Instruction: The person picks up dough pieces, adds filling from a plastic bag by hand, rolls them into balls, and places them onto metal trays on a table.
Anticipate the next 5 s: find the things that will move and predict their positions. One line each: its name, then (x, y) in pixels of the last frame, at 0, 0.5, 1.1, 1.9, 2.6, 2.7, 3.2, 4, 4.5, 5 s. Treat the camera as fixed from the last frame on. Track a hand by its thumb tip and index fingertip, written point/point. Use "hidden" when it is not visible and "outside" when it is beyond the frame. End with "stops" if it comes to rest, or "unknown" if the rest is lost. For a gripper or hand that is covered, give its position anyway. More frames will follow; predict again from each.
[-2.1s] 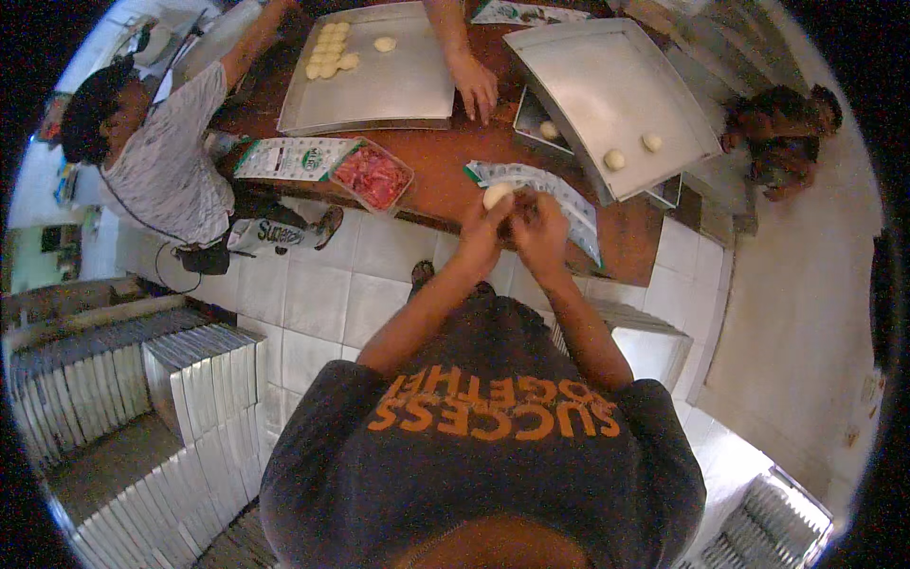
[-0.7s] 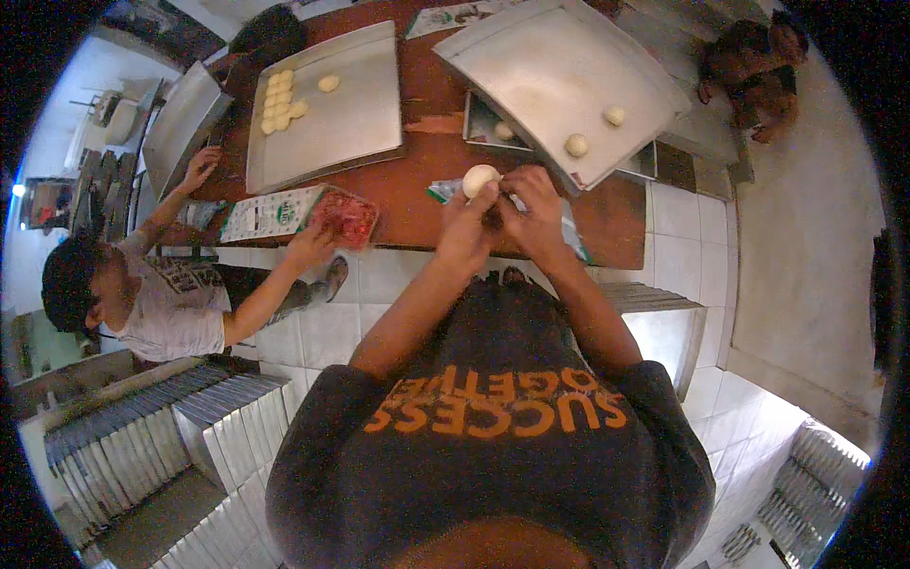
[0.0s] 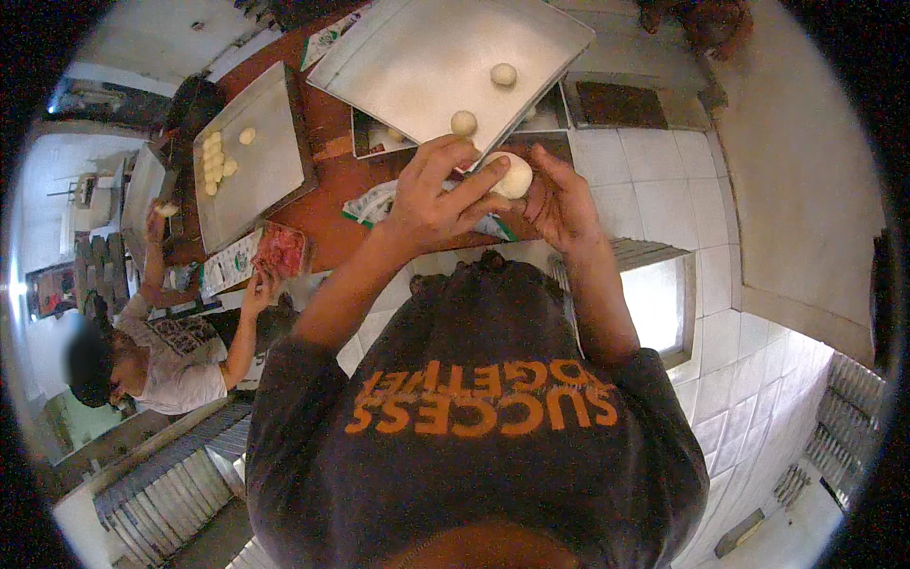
pale dough ball: (510, 175) (484, 195) (545, 49) stops
pale dough ball: (229, 168) (229, 168) (229, 168) (235, 165) (324, 235) (349, 243) (336, 226) (296, 206) (287, 203) (291, 196)
white and green plastic filling bag: (427, 202) (427, 202) (427, 202) (427, 202) (433, 204) (437, 201) (441, 212) stops
left hand: (492, 191)/(506, 162) (483, 214)/(486, 199) (340, 275)/(337, 269) (248, 160)/(235, 170) (340, 242)/(334, 232) (363, 253)/(359, 245) (336, 222)/(348, 220) (281, 220)/(309, 193) (282, 190)/(297, 176) (313, 182)/(318, 173)
right hand: (531, 158)/(505, 155) (497, 185)/(480, 188) (561, 46)/(559, 32) (474, 221)/(471, 203) (409, 212)/(385, 188) (409, 207)/(384, 188) (412, 208)/(382, 198) (316, 186)/(320, 180) (303, 203)/(288, 183) (306, 195)/(308, 181)

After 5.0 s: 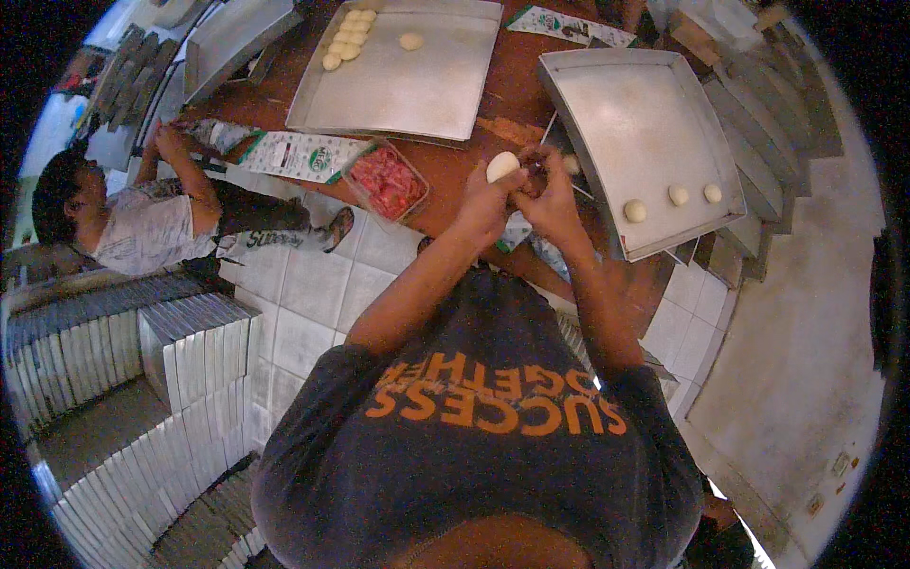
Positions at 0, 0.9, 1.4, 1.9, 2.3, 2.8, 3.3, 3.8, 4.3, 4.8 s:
pale dough ball: (503, 168) (513, 163) (509, 167) (501, 164) (517, 170) (555, 176) (680, 275) (675, 279) (625, 235) (610, 153)
left hand: (519, 166)/(521, 159) (526, 165)/(531, 164) (531, 173)/(533, 165) (514, 163)/(519, 163) (525, 175)/(530, 169) (559, 186)/(554, 176) (659, 273)/(673, 258) (657, 281)/(672, 281) (526, 227)/(518, 211) (409, 204)/(405, 194)
right hand: (511, 176)/(521, 164) (534, 180)/(540, 172) (530, 182)/(535, 163) (522, 181)/(530, 166) (532, 186)/(541, 168) (566, 206)/(573, 194) (691, 263)/(691, 245) (692, 275)/(671, 256) (635, 232)/(625, 215) (625, 160)/(618, 148)

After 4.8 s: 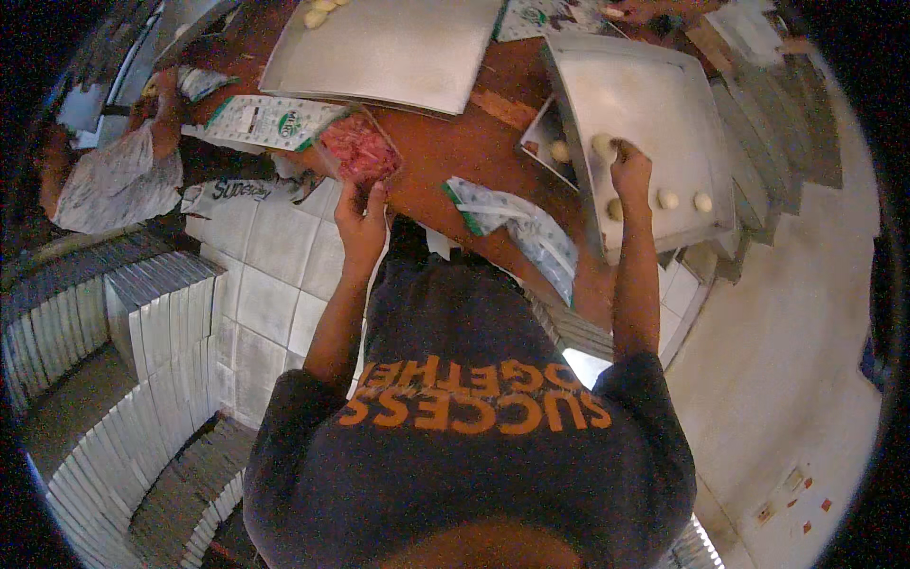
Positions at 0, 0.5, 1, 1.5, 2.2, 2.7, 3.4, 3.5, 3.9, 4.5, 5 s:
pale dough ball: (314, 18) (312, 23) (289, 42) (429, 200) (446, 165) (435, 145) (499, 161) (495, 163) (552, 192) (561, 232) (560, 239)
white and green plastic filling bag: (518, 223) (518, 223) (518, 223) (502, 206) (511, 214) stops
left hand: (381, 184)/(378, 172) (332, 28)/(308, 24) (268, 43)/(295, 39) (427, 208)/(428, 187) (442, 162)/(449, 163) (421, 140)/(435, 135) (465, 146)/(500, 145) (474, 138)/(501, 140) (547, 196)/(553, 186) (553, 225)/(566, 221) (577, 237)/(575, 228)
right hand: (619, 157)/(614, 142) (523, 223)/(525, 212) (539, 224)/(544, 216) (505, 220)/(503, 186) (519, 214)/(506, 184) (505, 202)/(503, 176) (507, 157)/(511, 142) (498, 179)/(505, 159) (551, 206)/(562, 195) (561, 255)/(577, 232) (574, 255)/(583, 249)

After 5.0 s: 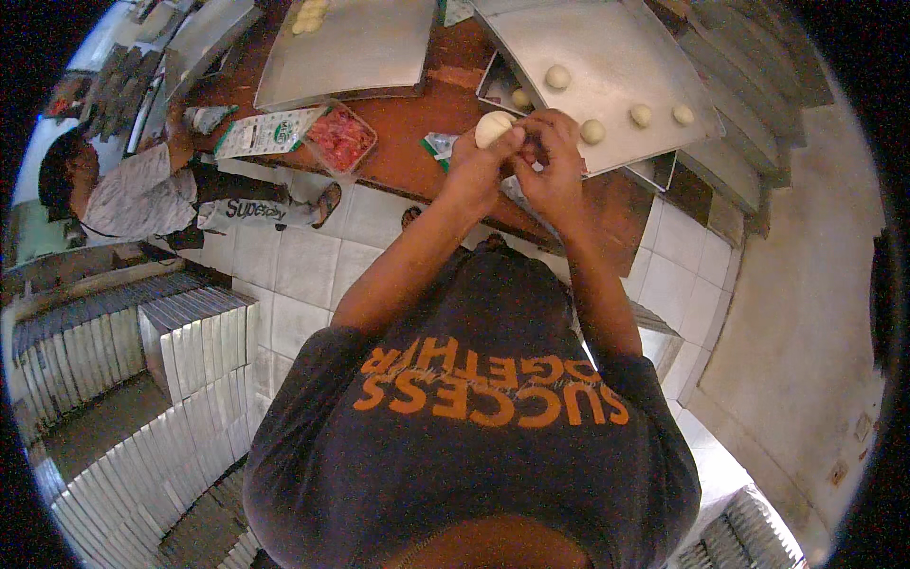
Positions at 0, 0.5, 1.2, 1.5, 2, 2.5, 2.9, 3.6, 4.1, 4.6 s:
pale dough ball: (495, 129) (512, 139) (530, 142) (525, 132) (547, 145) (545, 146) (587, 176) (688, 41) (605, 62) (600, 58)
pale dough ball: hidden hidden hidden hidden hidden hidden hidden hidden (307, 1) (320, 15)
left hand: (517, 129)/(520, 128) (530, 143)/(529, 128) (548, 149)/(545, 140) (539, 135)/(546, 132) (554, 152)/(555, 144) (559, 168)/(555, 136) (572, 184)/(584, 169) (431, 156)/(425, 153) (333, 122)/(331, 117) (337, 21)/(315, 20)
right hand: (521, 147)/(525, 135) (534, 160)/(534, 140) (545, 158)/(554, 143) (540, 156)/(549, 138) (559, 169)/(570, 150) (585, 175)/(592, 164) (599, 170)/(582, 155) (675, 43)/(694, 35) (611, 63)/(610, 52) (491, 191)/(498, 183)

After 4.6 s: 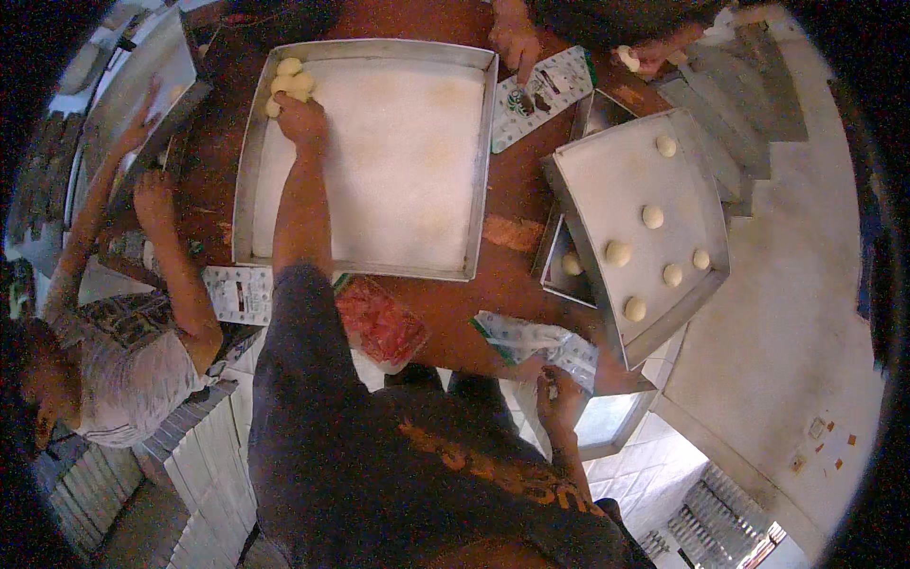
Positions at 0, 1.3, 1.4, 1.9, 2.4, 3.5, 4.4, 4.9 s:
pale dough ball: (296, 97) (471, 334) (471, 332) (470, 346) (510, 358) (565, 388) (653, 387) (640, 390)
white and green plastic filling bag: (543, 344) (529, 323) (528, 318) stops
left hand: (313, 98)/(283, 96) (448, 306)/(455, 300) (449, 302)/(459, 298) (442, 316)/(461, 297) (471, 328)/(503, 301) (555, 354)/(555, 340) (647, 365)/(649, 356) (633, 364)/(637, 350)
right hand: (545, 379)/(549, 368) (533, 324)/(516, 308) (530, 323)/(513, 307) (500, 323)/(498, 299) (518, 320)/(520, 299) (562, 364)/(570, 353) (635, 376)/(650, 367) (636, 378)/(648, 375)

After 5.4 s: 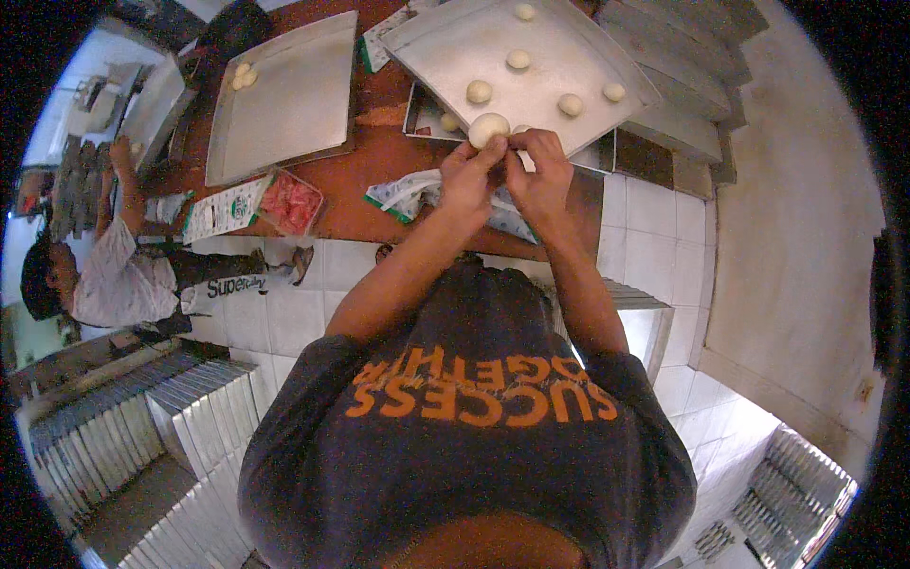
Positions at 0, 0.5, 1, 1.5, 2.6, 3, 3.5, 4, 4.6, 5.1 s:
pale dough ball: (488, 131) (561, 167) (530, 172) (594, 21) (559, 43) (559, 43) (559, 43) hidden hidden hidden
pale dough ball: hidden hidden (243, 72) (243, 72) (245, 87) (216, 111) (367, 225) (359, 199) (342, 207) (362, 191)
white and green plastic filling bag: (441, 196) (441, 196) (441, 196) (441, 196) (441, 196) (459, 206) (440, 200) (431, 211) stops
left hand: (500, 140)/(499, 135) (530, 176)/(550, 154) (514, 178)/(493, 127) (348, 242)/(331, 221) (253, 91)/(247, 90) (216, 116)/(219, 104) (379, 242)/(375, 235) (353, 198)/(367, 195) (325, 214)/(340, 199) (338, 210)/(366, 184)
right hand: (506, 154)/(510, 137) (578, 165)/(568, 144) (551, 163)/(530, 157) (592, 32)/(605, 20) (461, 262)/(466, 254) (443, 206)/(450, 195) (421, 211)/(403, 185) (428, 203)/(409, 191) (376, 199)/(379, 185) (381, 196)/(377, 177)

